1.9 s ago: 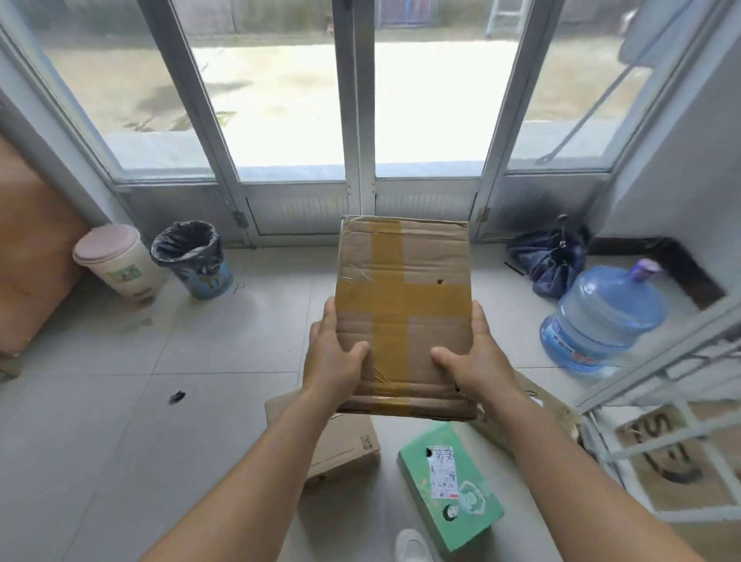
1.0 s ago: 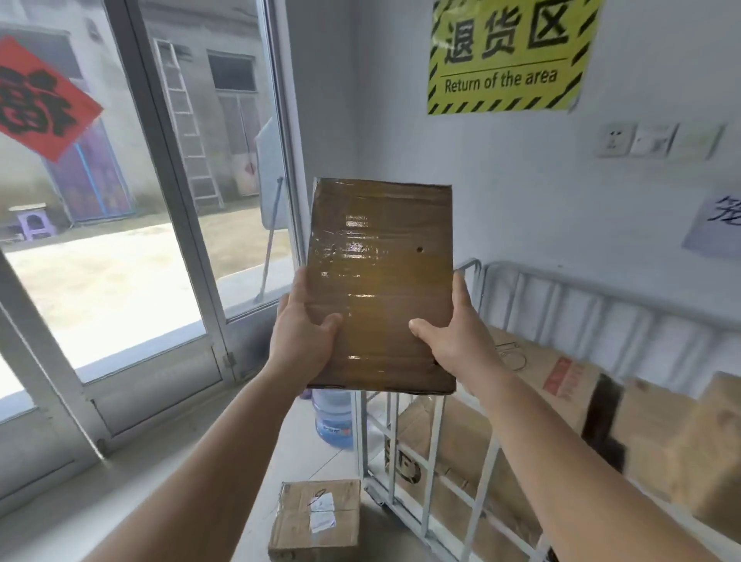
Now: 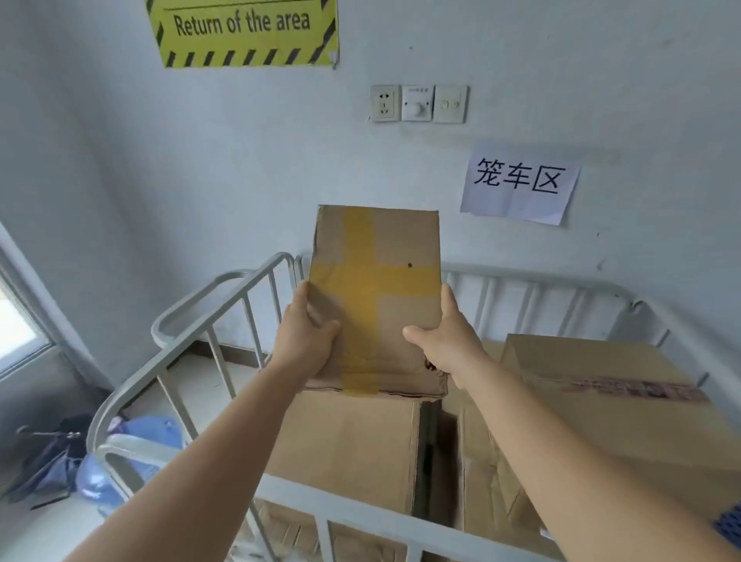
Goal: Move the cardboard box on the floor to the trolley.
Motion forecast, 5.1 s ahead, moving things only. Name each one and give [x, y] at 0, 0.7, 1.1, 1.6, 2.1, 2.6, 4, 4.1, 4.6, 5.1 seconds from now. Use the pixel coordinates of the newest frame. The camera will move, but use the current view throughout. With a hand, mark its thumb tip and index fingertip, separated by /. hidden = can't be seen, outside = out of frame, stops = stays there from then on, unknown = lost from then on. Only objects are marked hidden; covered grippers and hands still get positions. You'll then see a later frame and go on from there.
cardboard box with yellow tape cross: [376, 299] [322, 360] [327, 361] [318, 375] [315, 388] stops
left hand: [331, 318]/[302, 276] [288, 358]/[275, 334] [297, 357]/[282, 338] [285, 373]/[272, 355] [262, 388]/[244, 362] outside unknown
right hand: [413, 327]/[448, 280] [342, 363]/[373, 336] [347, 358]/[369, 334] [335, 377]/[359, 351] [287, 385]/[300, 341] outside/[107, 490] unknown

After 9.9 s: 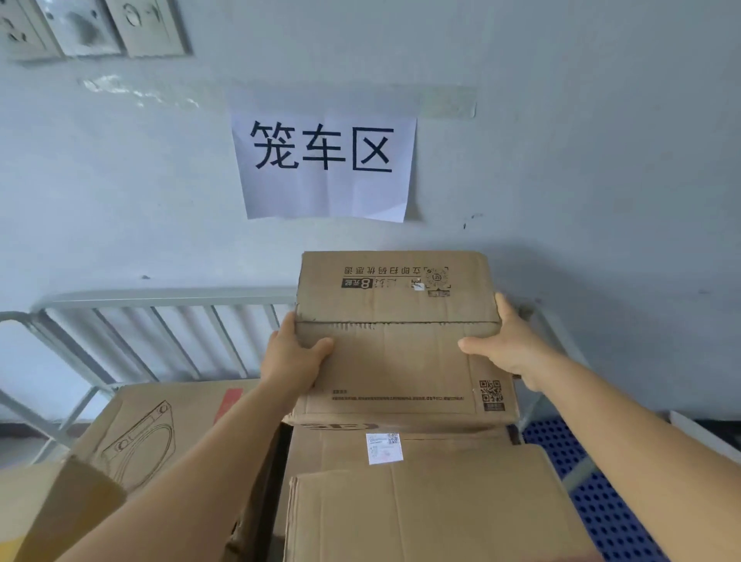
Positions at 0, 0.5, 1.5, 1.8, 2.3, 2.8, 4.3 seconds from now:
cardboard box with printed QR codes: [399, 338] [422, 388] [429, 396] [406, 393] stops
left hand: [330, 336]/[302, 313] [364, 386]/[350, 369] [372, 407]/[362, 380] [343, 412]/[324, 366] outside/[74, 534] unknown
right hand: [458, 347]/[500, 294] [470, 394]/[497, 352] [468, 405]/[493, 366] [449, 413]/[462, 358] outside/[268, 473] unknown

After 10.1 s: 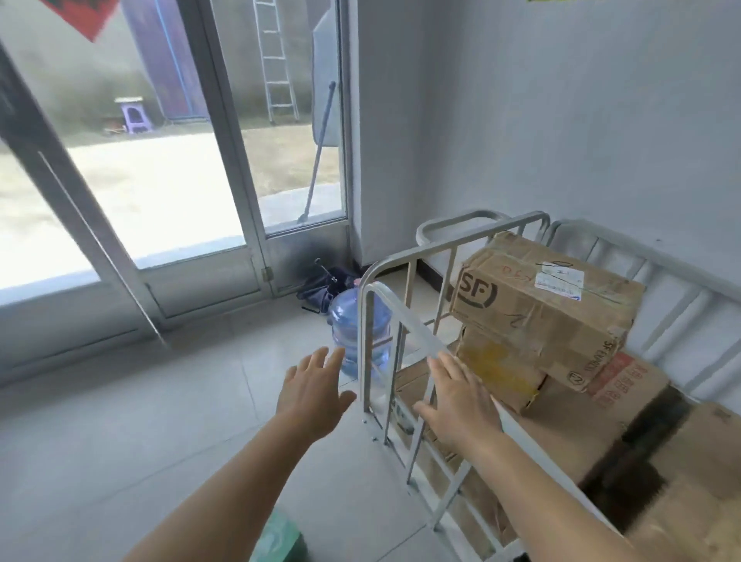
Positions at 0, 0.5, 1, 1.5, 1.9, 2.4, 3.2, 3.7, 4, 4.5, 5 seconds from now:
green printed box: [279, 540] [279, 540] [279, 540] [260, 546] [264, 533] [273, 539] [266, 441] [346, 376] [460, 351] [615, 311] [598, 247]
left hand: [356, 386]/[341, 340] [167, 516]/[150, 478] [175, 553]/[158, 531] [213, 546]/[196, 525] [222, 548]/[196, 522] [221, 557]/[199, 536] [173, 487]/[136, 444] [210, 452]/[161, 362] [349, 419]/[295, 306] [581, 322]/[516, 231] [570, 212]/[527, 172]
right hand: [413, 392]/[430, 346] [251, 494]/[277, 443] [248, 538]/[268, 501] outside/[288, 538] [269, 548]/[289, 510] [276, 535]/[301, 493] [265, 465]/[312, 408] [357, 460]/[464, 385] [546, 476]/[734, 411] outside [697, 267]/outside

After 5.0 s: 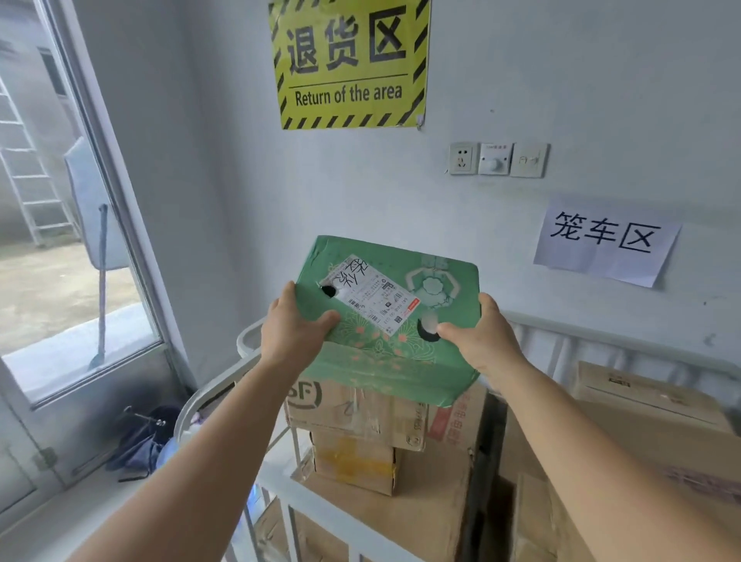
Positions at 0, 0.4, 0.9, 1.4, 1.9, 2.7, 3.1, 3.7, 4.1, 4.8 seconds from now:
green printed box: [386, 319] [365, 310] [366, 328] [354, 322] stops
cardboard box with pink printed tape: [666, 481] [666, 481] [666, 481] [666, 481] [666, 481] [614, 542] [597, 537] [527, 426] [515, 345] [470, 383]
left hand: [339, 310]/[297, 281] [319, 285]/[294, 275] [323, 290]/[304, 297] [369, 290]/[356, 267] [527, 358]/[512, 320] [650, 498]/[590, 441] [623, 482]/[576, 448] [535, 348]/[510, 339] [510, 276]/[489, 269] [468, 307]/[451, 299]
right hand: [438, 327]/[463, 301] [396, 297]/[416, 288] [394, 298]/[417, 296] [406, 301]/[431, 285] [562, 375]/[588, 350] outside outside [651, 391]/[687, 396] [606, 314]/[638, 317] [531, 338]/[560, 340]

